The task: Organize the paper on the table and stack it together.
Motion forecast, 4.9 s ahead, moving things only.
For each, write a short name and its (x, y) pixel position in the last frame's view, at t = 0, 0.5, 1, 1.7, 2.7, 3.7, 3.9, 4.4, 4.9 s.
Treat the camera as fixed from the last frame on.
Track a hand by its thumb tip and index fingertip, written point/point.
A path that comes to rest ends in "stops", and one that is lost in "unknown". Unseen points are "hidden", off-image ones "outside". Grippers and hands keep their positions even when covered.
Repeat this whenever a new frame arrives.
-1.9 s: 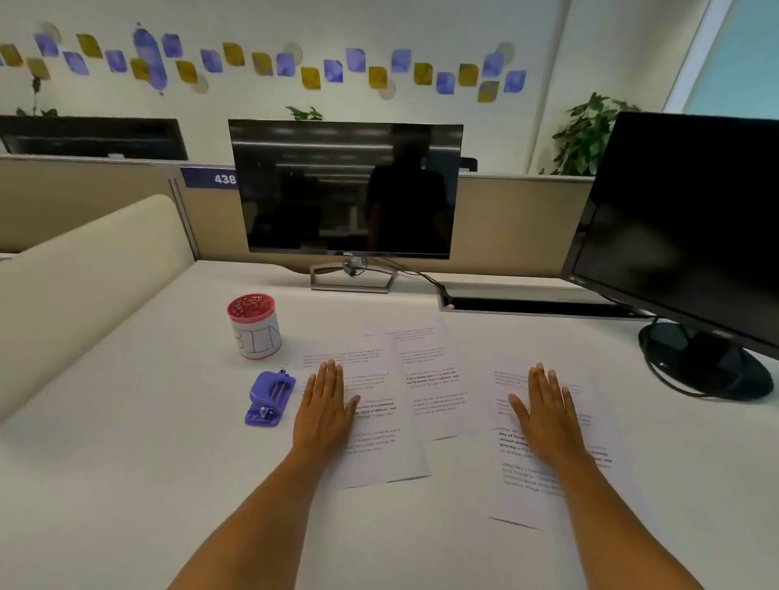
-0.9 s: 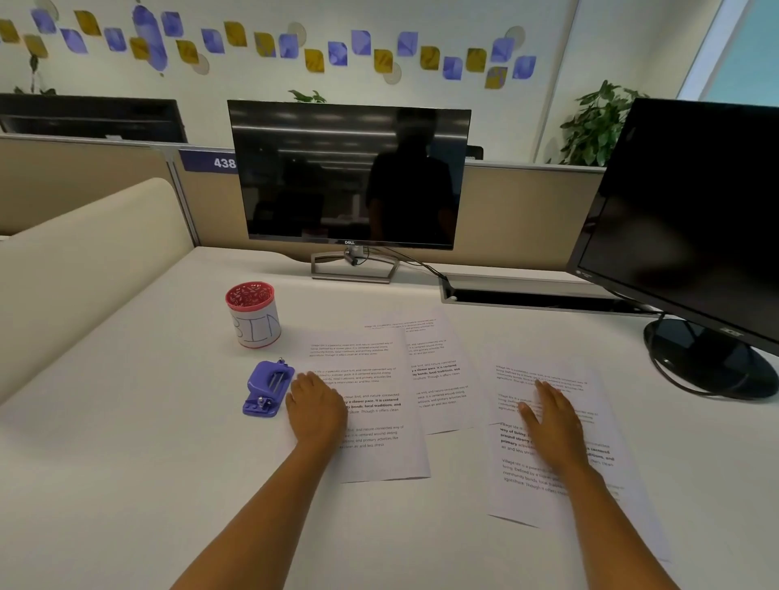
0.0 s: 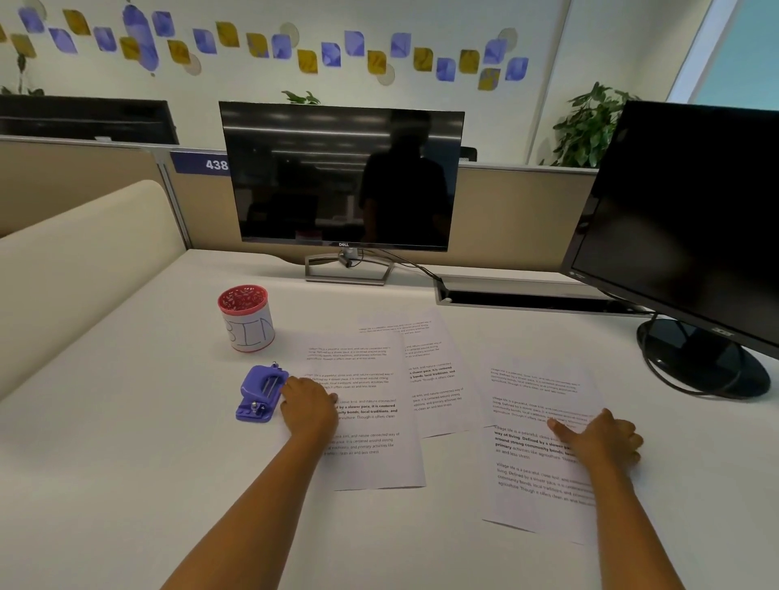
printed paper sheet: (359, 406) (363, 412) (367, 409) (389, 362) hidden hidden hidden hidden hidden
printed paper sheet: (545, 440) (544, 441) (559, 420) (533, 290) (422, 394) (385, 336) (378, 343) (394, 387) hidden
printed paper sheet: (428, 370) (428, 370) (428, 370) hidden hidden (460, 346) (465, 344) (433, 275) (405, 337)
left hand: (332, 393)/(299, 383) (339, 403)/(298, 391) (330, 397)/(302, 381) (334, 346)/(335, 344) (367, 365)/(369, 372) (328, 346)/(327, 337) (323, 350)/(322, 342) (334, 357)/(337, 347) (344, 353)/(351, 347)
right hand: (550, 424)/(606, 426) (549, 427)/(604, 423) (588, 393)/(607, 361) (588, 257)/(581, 246) (469, 363)/(481, 353) (471, 383)/(474, 383) (499, 357)/(502, 353) (501, 300)/(505, 289) (453, 354)/(470, 339)

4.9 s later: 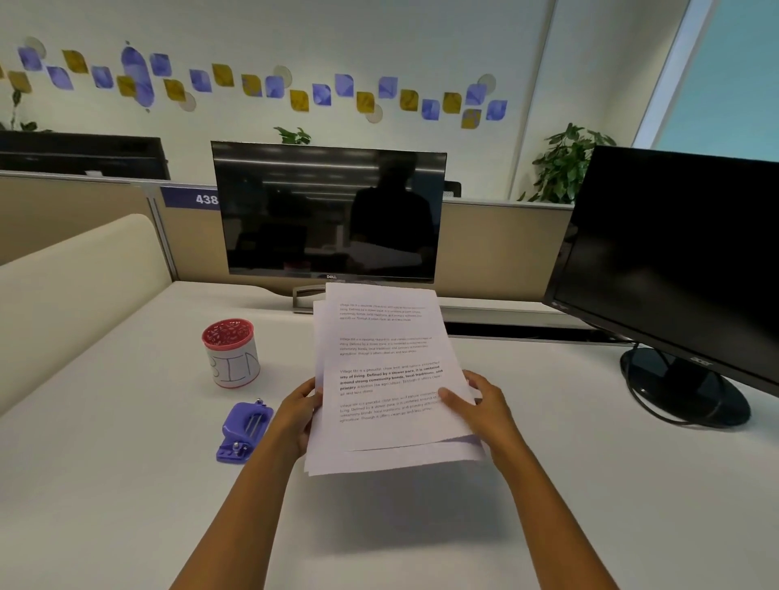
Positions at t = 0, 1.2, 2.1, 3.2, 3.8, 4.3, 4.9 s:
printed paper sheet: (392, 371) (408, 357) (416, 358) (400, 327) (430, 361) (433, 368) (428, 376)
left hand: (330, 388)/(337, 383) (362, 337)/(358, 324) (360, 320)/(363, 314) (331, 322)/(328, 315) (332, 337)/(331, 327) (358, 351)/(355, 339) (347, 342)/(350, 343)
right hand: (440, 388)/(457, 372) (447, 361)/(450, 351) (464, 346)/(469, 333) (489, 362)/(491, 349) (499, 368)/(495, 349) (487, 372)/(496, 363) (497, 366)/(506, 353)

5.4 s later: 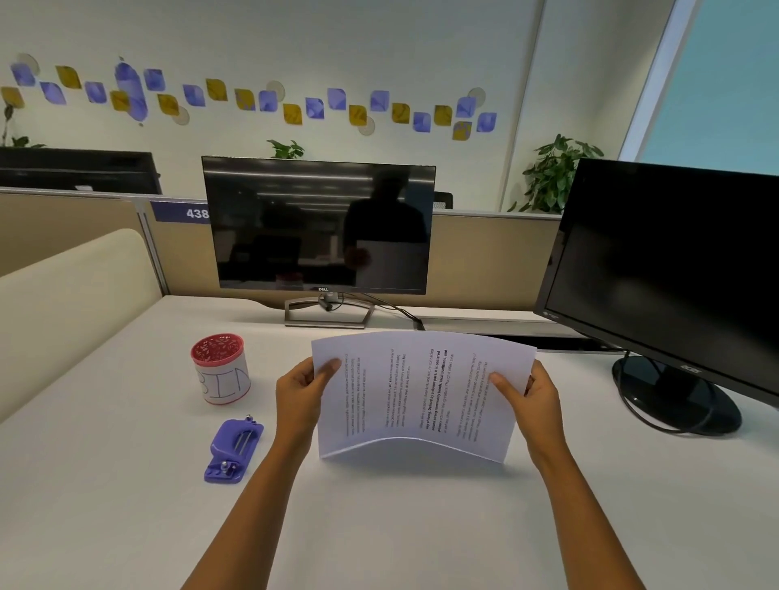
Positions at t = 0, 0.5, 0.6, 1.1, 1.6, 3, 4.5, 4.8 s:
printed paper sheet: (419, 391) (429, 359) (438, 362) (425, 355) (421, 355) (392, 318) (419, 389) (417, 381)
left hand: (335, 360)/(339, 365) (351, 367)/(349, 368) (351, 371)/(345, 364) (360, 334)/(361, 327) (359, 335)/(366, 334) (330, 339)/(329, 329) (363, 364)/(349, 353) (342, 356)/(345, 358)
right hand: (492, 373)/(508, 355) (466, 379)/(472, 359) (470, 374)/(478, 353) (465, 347)/(467, 333) (464, 346)/(470, 334) (481, 368)/(486, 360) (483, 379)/(500, 364) (499, 380)/(529, 366)

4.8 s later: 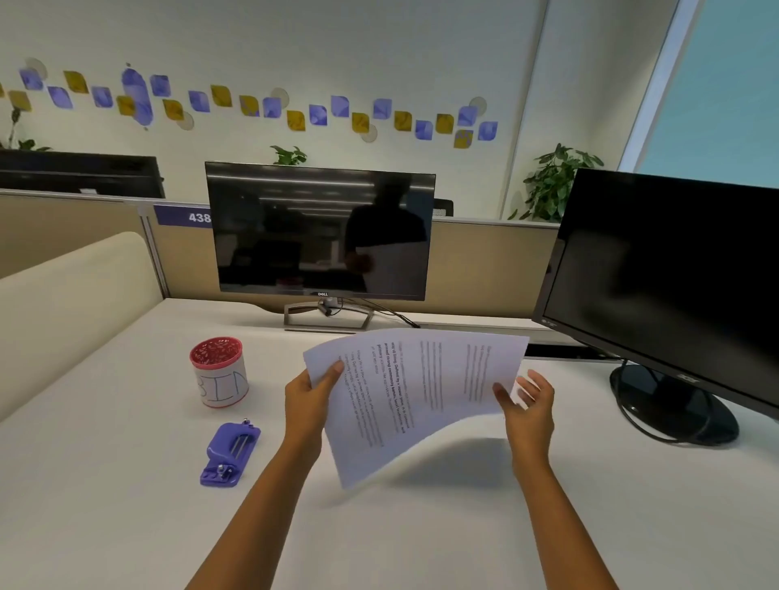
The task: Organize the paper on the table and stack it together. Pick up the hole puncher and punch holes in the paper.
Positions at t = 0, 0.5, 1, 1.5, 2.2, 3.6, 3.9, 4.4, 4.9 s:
printed paper sheet: (414, 387) (410, 376) (395, 403) (361, 413) (393, 423) (395, 401) (398, 402) (401, 409) (390, 409)
purple hole puncher: (230, 453) (230, 453) (230, 453) (230, 453) (233, 452) (296, 402) (306, 402) (312, 401) (314, 396)
left hand: (339, 360)/(342, 363) (346, 388)/(335, 383) (317, 392)/(324, 379) (285, 397)/(290, 387) (220, 436)/(210, 432) (288, 396)/(285, 397) (301, 394)/(300, 397) (307, 392)/(307, 395) (309, 387)/(312, 386)
right hand: (496, 387)/(526, 373) (447, 398)/(452, 392) (439, 405)/(446, 389) (403, 429)/(413, 413) (433, 440)/(441, 424) (441, 416)/(445, 400) (444, 416)/(450, 398) (446, 421)/(452, 402) (437, 423)/(444, 404)

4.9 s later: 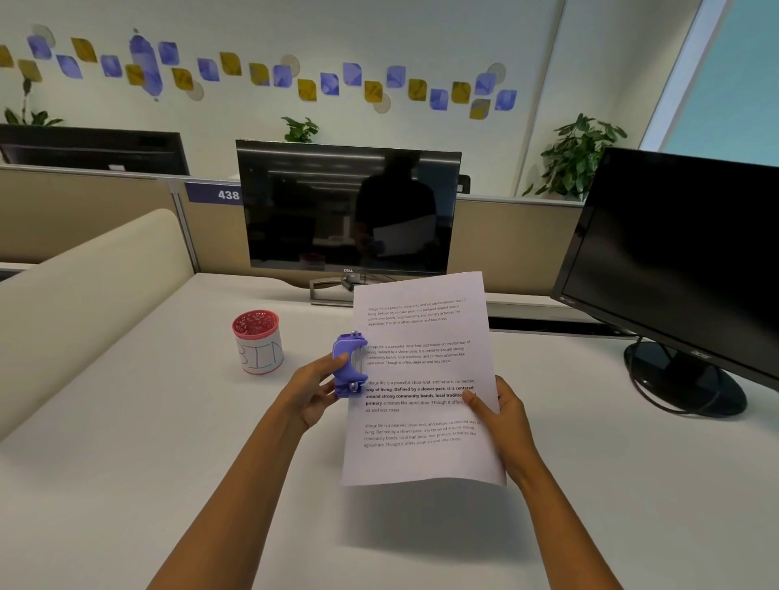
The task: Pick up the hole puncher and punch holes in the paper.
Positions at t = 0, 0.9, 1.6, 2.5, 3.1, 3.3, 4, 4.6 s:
printed paper sheet: (422, 377) (427, 375) (438, 372) (434, 361) stops
purple hole puncher: (349, 365) (356, 362) (365, 362) (358, 360) stops
left hand: (348, 356)/(348, 356) (356, 357)/(353, 345) (363, 358)/(364, 348) (359, 356)/(358, 348) (360, 352)/(354, 342) (359, 353)/(354, 343) stops
right hand: (465, 390)/(472, 373) (476, 374)/(465, 373) (470, 369)/(476, 353) (476, 363)/(482, 344) (476, 369)/(480, 349) stops

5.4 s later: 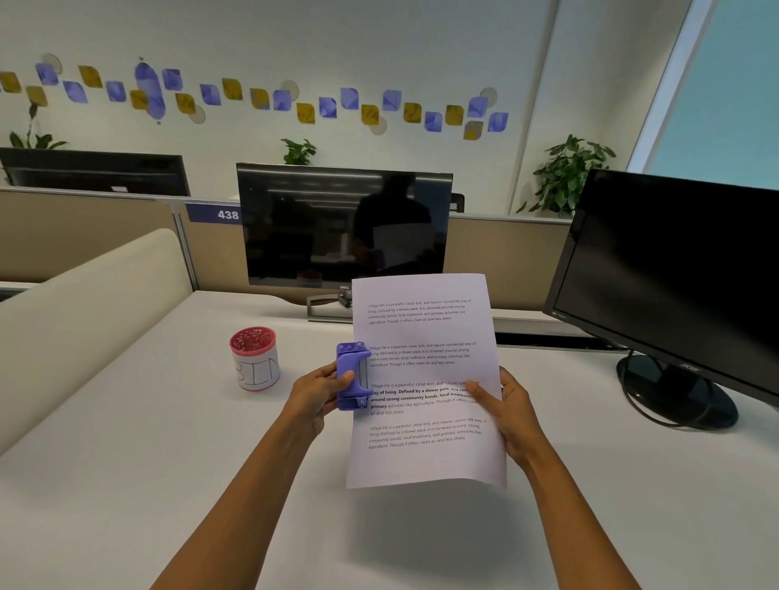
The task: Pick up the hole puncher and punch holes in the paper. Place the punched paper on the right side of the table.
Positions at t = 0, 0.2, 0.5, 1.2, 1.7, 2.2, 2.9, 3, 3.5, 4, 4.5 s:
printed paper sheet: (425, 378) (426, 379) (434, 380) (468, 380) (489, 389) (485, 395) (485, 389) (486, 387) (496, 395) (522, 389) (555, 391)
purple hole puncher: (353, 376) (354, 376) (349, 375) (277, 421) (259, 435) (265, 435) (255, 438) stops
left hand: (353, 372)/(349, 367) (354, 372)/(349, 366) (349, 369)/(347, 369) (278, 413)/(269, 416) (264, 427)/(252, 431) (263, 418)/(254, 415) (289, 381)/(279, 370) (340, 370)/(329, 361) (434, 396)/(434, 391) (471, 384)/(466, 376) (511, 401)/(505, 384)
right hand: (466, 382)/(470, 365) (468, 383)/(471, 366) (474, 384)/(478, 369) (507, 388)/(509, 374) (529, 407)/(527, 387) (524, 412)/(523, 390) (521, 398)/(524, 384) (524, 396)/(526, 381) (536, 399)/(537, 383) (579, 421)/(584, 405) (613, 420)/(618, 406)

